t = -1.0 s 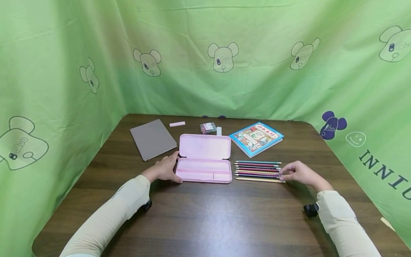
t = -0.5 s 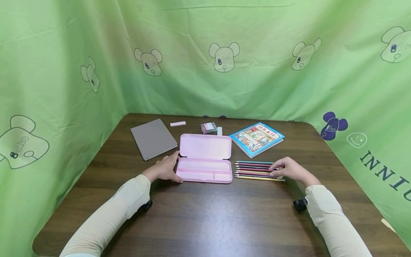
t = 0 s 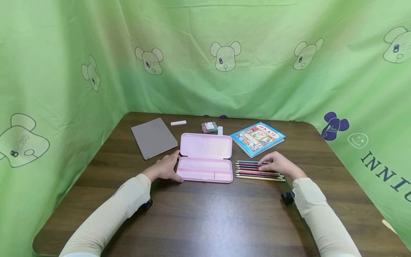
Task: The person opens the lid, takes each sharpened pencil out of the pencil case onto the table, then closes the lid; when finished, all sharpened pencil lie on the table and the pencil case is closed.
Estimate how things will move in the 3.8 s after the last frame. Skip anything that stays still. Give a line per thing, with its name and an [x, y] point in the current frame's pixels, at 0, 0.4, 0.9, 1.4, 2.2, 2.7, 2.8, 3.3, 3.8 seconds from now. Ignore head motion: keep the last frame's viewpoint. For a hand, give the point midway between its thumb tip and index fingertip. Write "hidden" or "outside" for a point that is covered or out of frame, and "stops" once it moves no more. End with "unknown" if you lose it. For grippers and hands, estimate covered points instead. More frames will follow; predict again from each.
left hand: [185, 166] [185, 167] [185, 168] [186, 168] [184, 167] [184, 167] [185, 167] [202, 165] [204, 167]
right hand: [263, 169] [253, 164] [244, 159] [238, 147] [237, 156] [228, 168] [226, 169] [218, 168] [217, 170]

